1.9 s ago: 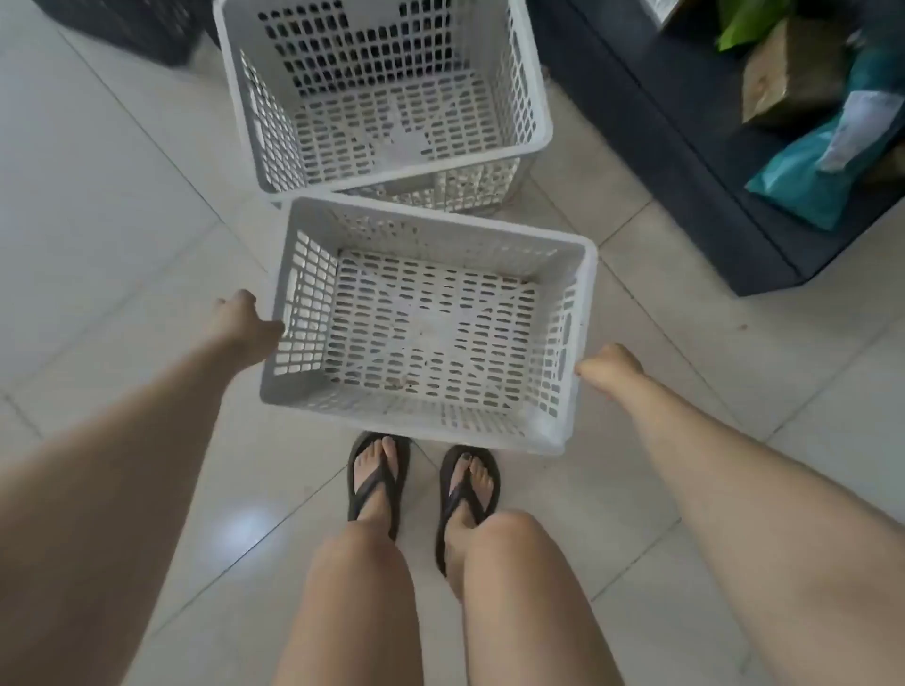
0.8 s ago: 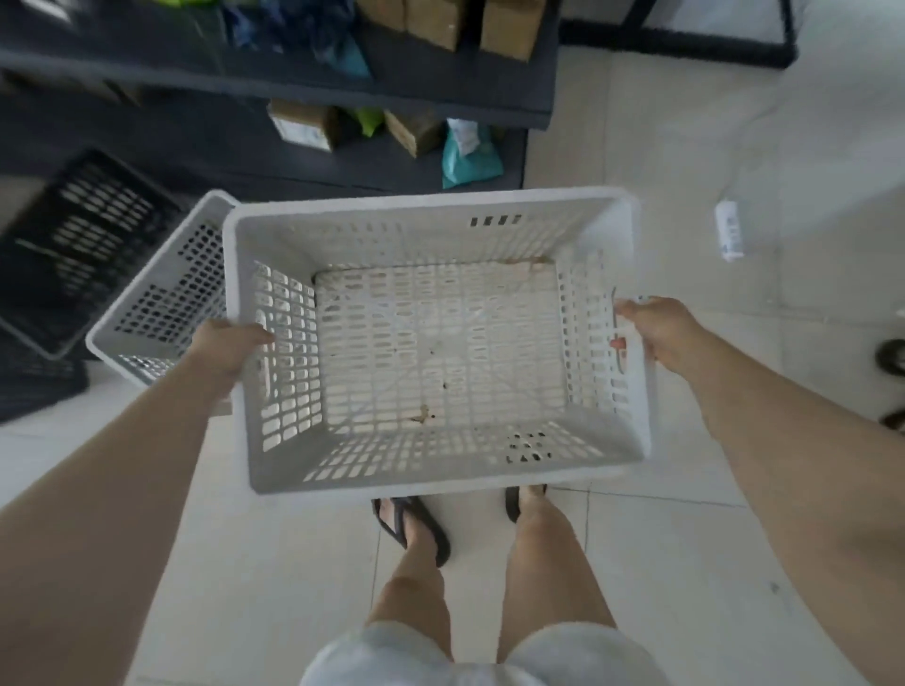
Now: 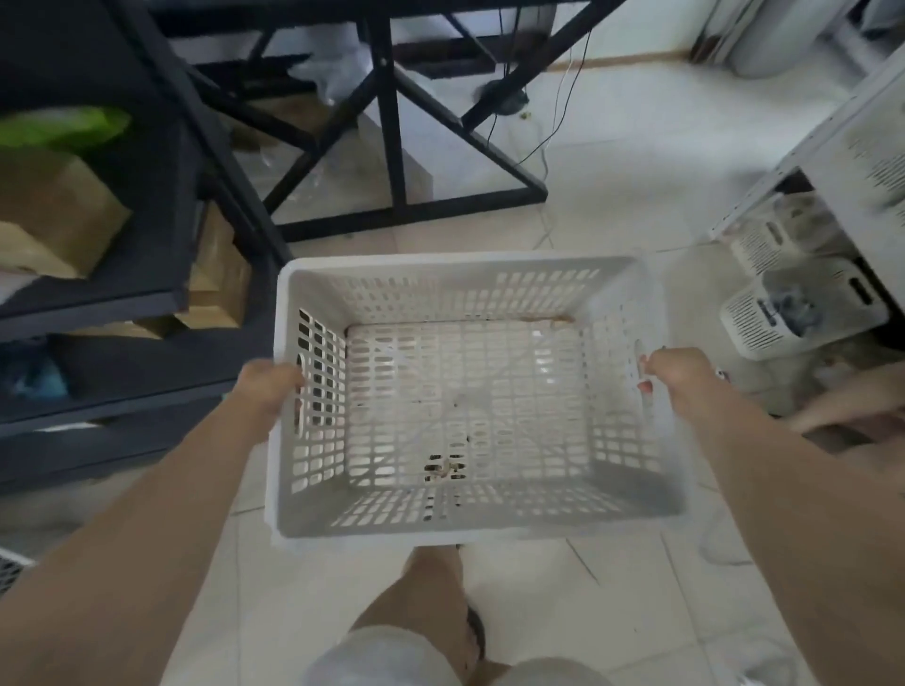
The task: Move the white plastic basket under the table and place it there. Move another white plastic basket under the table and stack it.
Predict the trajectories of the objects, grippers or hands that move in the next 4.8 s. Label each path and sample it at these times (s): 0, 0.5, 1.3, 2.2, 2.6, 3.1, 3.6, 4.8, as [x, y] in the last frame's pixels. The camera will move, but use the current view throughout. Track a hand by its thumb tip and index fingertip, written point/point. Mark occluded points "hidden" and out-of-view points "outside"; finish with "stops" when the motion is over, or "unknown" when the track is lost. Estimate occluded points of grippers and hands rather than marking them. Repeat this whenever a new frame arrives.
white plastic basket with stained bottom: [470, 399] [464, 194] [431, 249] stops
white plastic basket: [11, 569] [11, 569] [11, 569] [11, 569] [11, 569] [11, 569] [11, 569] [10, 635]
left hand: [303, 381]/[291, 379] [339, 185]/[336, 182] [365, 235]/[357, 243] [311, 200]/[309, 213] [97, 581]/[98, 586] outside outside outside
right hand: [649, 365]/[645, 354] [596, 164]/[598, 157] [496, 222]/[499, 225] [440, 113]/[445, 113] [265, 309]/[272, 305] outside outside outside

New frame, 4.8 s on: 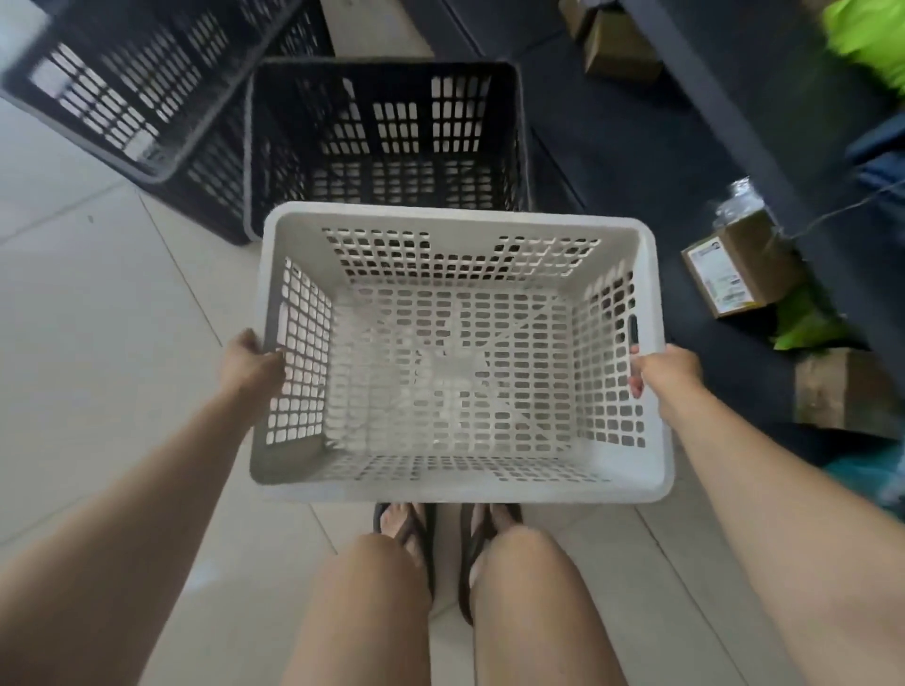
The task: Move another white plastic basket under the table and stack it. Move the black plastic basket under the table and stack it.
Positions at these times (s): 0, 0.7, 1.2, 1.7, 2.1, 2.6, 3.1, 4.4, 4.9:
white plastic basket: [458, 356] [763, 605] outside outside outside outside outside outside outside

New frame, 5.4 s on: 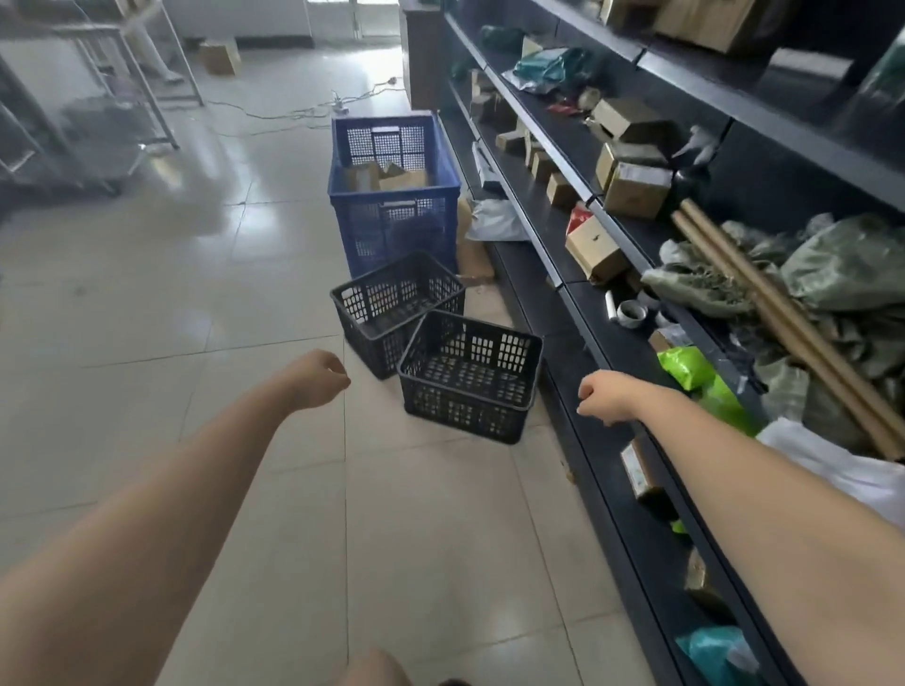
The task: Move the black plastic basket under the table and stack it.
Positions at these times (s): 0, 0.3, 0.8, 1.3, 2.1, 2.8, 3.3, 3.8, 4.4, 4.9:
black plastic basket: [471, 376] [471, 376] [471, 376] [471, 378] [475, 362] [498, 396] outside outside outside outside
left hand: [344, 380]/[342, 381] [360, 291]/[362, 292] [394, 258]/[391, 264] [416, 334]/[406, 336] [409, 282]/[411, 281] [446, 273]/[448, 272] [506, 510]/[503, 515] outside outside outside
right hand: [584, 410]/[587, 412] [559, 345]/[566, 353] [548, 311]/[553, 318] [529, 356]/[540, 364] [562, 347]/[572, 345] [524, 454]/[529, 450] outside unknown

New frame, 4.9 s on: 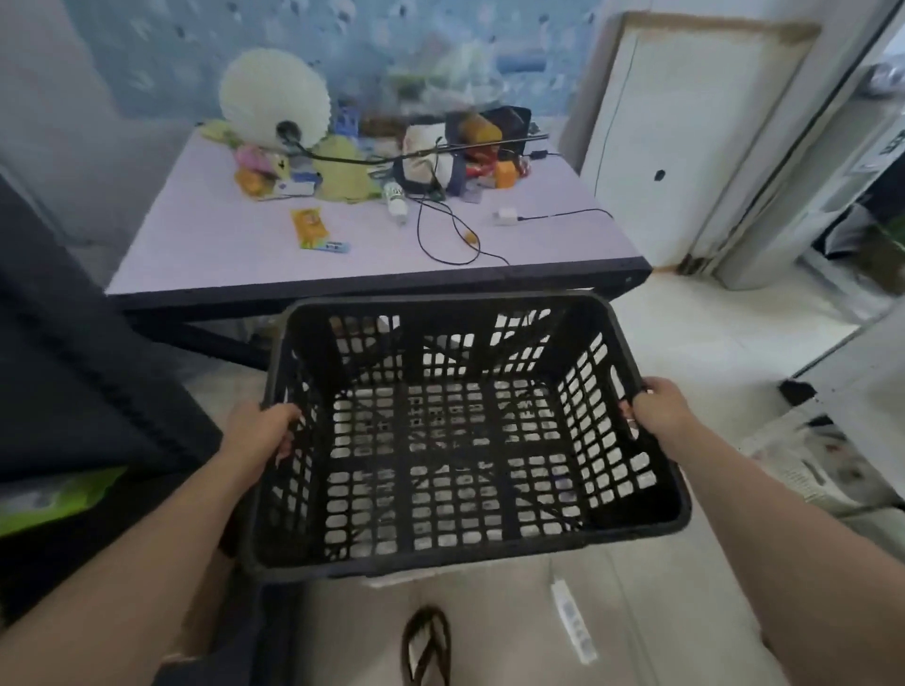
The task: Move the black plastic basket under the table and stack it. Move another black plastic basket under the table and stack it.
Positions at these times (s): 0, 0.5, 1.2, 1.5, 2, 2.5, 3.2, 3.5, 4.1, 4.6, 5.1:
black plastic basket: [464, 441] [453, 391] [420, 393] stops
left hand: [297, 411]/[296, 419] [327, 380]/[319, 390] [336, 507]/[318, 500] outside unknown
right hand: [634, 409]/[620, 399] [579, 360]/[572, 358] [569, 396]/[571, 383] [508, 463]/[505, 438] outside unknown

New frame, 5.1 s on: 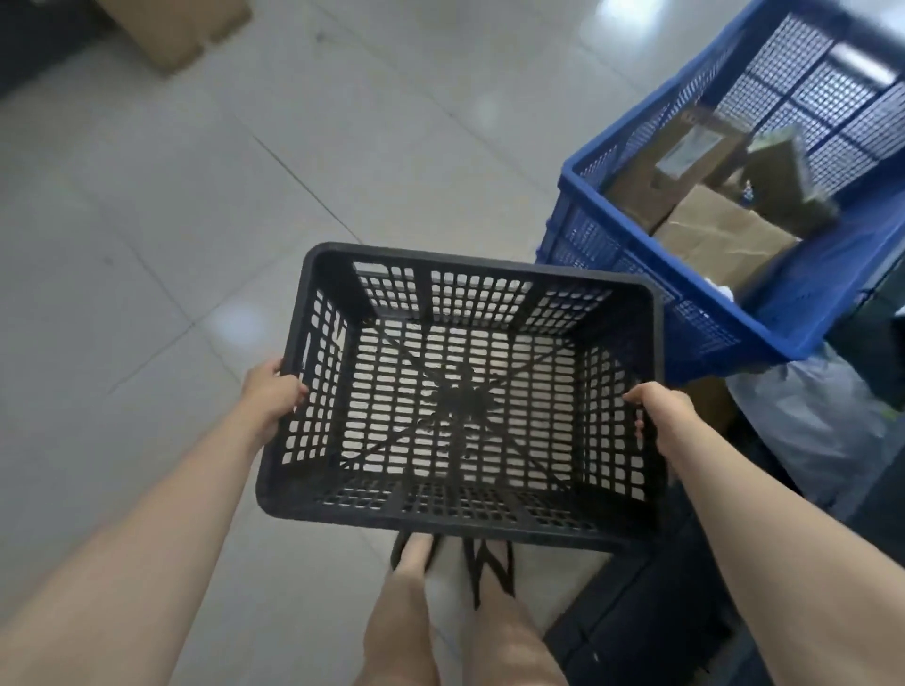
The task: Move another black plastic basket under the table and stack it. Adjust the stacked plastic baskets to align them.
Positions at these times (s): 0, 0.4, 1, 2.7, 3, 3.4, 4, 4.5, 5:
black plastic basket with X-ribbed bottom: [464, 399] [189, 456] outside hidden hidden hidden hidden hidden hidden
left hand: [296, 394]/[309, 368] outside outside unknown
right hand: [628, 394]/[634, 396] [303, 338]/[306, 344] outside unknown

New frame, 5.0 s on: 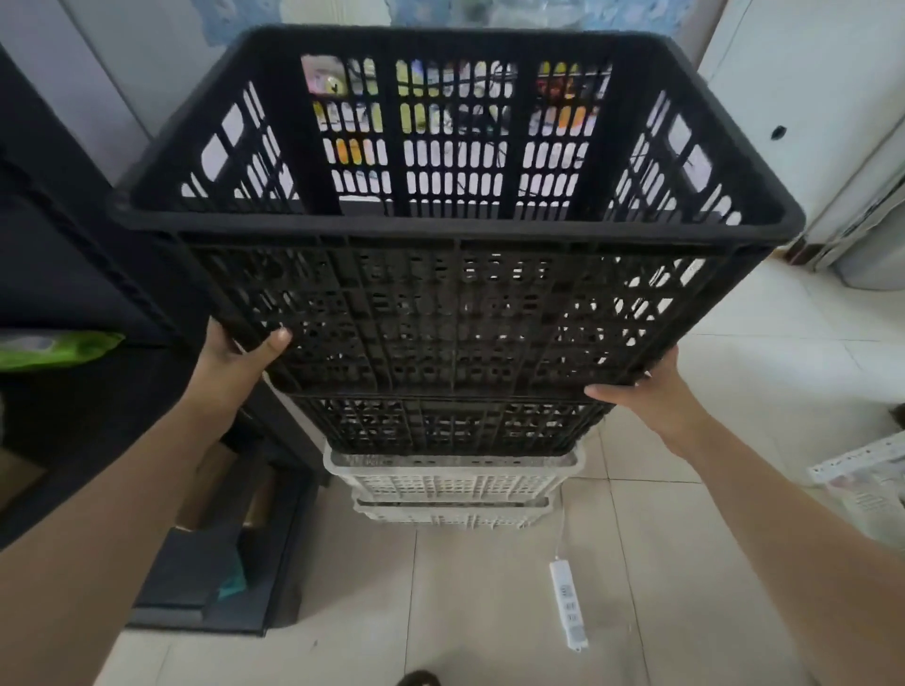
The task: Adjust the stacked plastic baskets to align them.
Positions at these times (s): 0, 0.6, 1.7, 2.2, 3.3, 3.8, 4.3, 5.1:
white plastic basket: [452, 478] [452, 478] [452, 478] [452, 478] [452, 478] [452, 478] [452, 478] [450, 456]
black plastic basket: [452, 426] [452, 421] [452, 339] [457, 340] [467, 353] [461, 348] [453, 350] [453, 372]
black plastic basket with X-ribbed bottom: [455, 219] [442, 245] [450, 336] [453, 346] [458, 363] [461, 356] hidden hidden
left hand: [288, 338]/[259, 311] [335, 399]/[273, 346] [327, 401]/[320, 373] [331, 425]/[316, 379] [337, 439]/[322, 433] [384, 487]/[314, 439] [385, 497]/[312, 451] [395, 519]/[359, 495]
right hand: [588, 395]/[633, 333] [565, 404]/[633, 348] [525, 442]/[573, 399] [542, 439]/[579, 407] [539, 460]/[580, 430] [524, 497]/[578, 435] [526, 487]/[587, 448] [509, 526]/[557, 474]

